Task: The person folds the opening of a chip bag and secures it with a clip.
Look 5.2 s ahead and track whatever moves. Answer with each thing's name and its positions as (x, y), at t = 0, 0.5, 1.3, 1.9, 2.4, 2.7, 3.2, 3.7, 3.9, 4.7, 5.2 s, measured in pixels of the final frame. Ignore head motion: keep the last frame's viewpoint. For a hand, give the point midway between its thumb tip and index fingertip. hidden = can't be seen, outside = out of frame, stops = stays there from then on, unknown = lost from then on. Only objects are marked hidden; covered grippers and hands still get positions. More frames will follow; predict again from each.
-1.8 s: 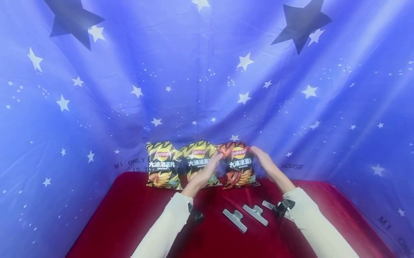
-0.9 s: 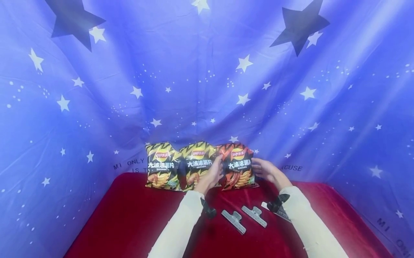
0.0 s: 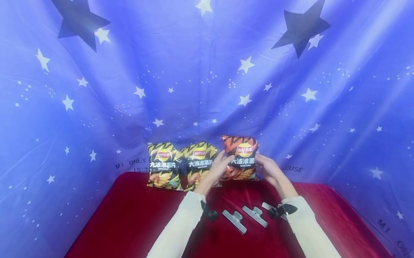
red and black chip bag: (241, 158) (236, 168) (223, 181) (206, 189) (200, 197) (199, 197) (200, 197) (199, 194) (198, 191) (198, 188) (198, 193)
left hand: (235, 153) (228, 155) (213, 164) (199, 170) (191, 179) (191, 178) (196, 174) (191, 171) (188, 167) (185, 165) (188, 171)
right hand: (258, 155) (255, 161) (240, 172) (227, 178) (220, 186) (220, 185) (221, 182) (222, 182) (222, 178) (225, 179) (224, 186)

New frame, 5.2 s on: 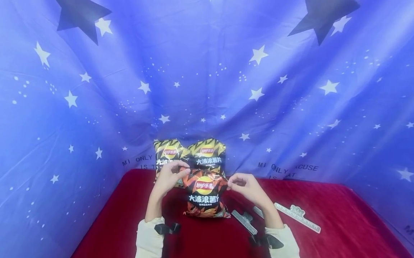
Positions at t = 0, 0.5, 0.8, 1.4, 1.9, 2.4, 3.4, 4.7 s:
left hand: (195, 170) (216, 171) (214, 167) (211, 168) (217, 174) (214, 174) (208, 170) (212, 173)

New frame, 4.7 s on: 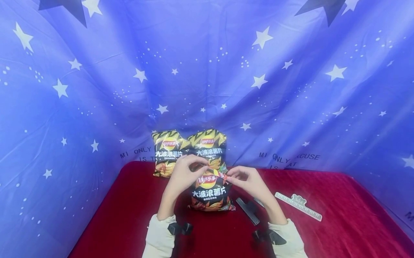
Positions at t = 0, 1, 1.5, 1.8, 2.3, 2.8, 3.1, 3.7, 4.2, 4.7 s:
right hand: (233, 178) (233, 179) (234, 179) (234, 180) (240, 175) (255, 174) (267, 190) (276, 200) stops

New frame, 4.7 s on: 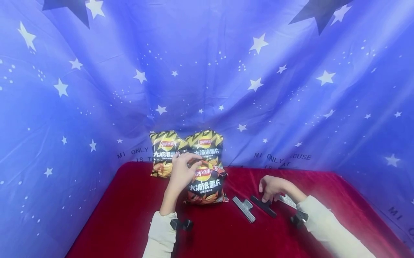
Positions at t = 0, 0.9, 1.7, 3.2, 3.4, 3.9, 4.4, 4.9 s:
black bag clip: (263, 206) (264, 199) (245, 170) (234, 158) (232, 160) (231, 163) (228, 165) (225, 165)
right hand: (269, 200) (270, 197) (254, 166) (243, 155) (240, 157) (238, 160) (235, 161) (233, 161)

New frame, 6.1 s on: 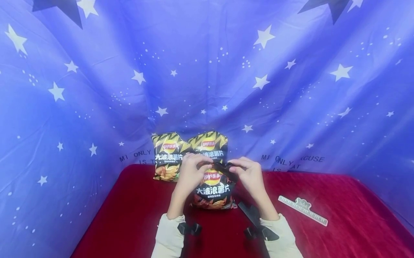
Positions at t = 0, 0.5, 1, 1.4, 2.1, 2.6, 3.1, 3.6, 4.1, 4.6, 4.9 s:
left hand: (218, 163) (218, 164) (218, 165) (218, 165) (218, 165) (218, 165) (216, 162) (200, 167) (202, 174) stops
right hand: (234, 165) (234, 165) (233, 166) (232, 167) (232, 168) (233, 168) (236, 179) (238, 177) stops

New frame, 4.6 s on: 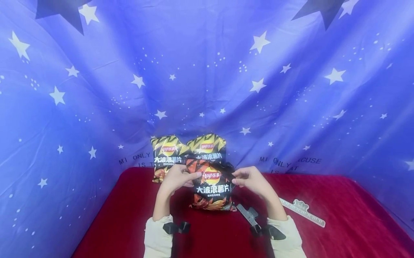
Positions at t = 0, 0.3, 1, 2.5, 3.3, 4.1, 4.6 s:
red and black chip bag: (212, 186) (212, 186) (232, 163) (260, 162) stops
black bag clip: (224, 169) (225, 169) (249, 146) (274, 147) stops
left hand: (201, 176) (202, 176) (223, 153) (252, 151) (253, 158) (250, 155) (211, 144)
right hand: (237, 180) (238, 179) (262, 155) (287, 155) (287, 157) (289, 153) (276, 138)

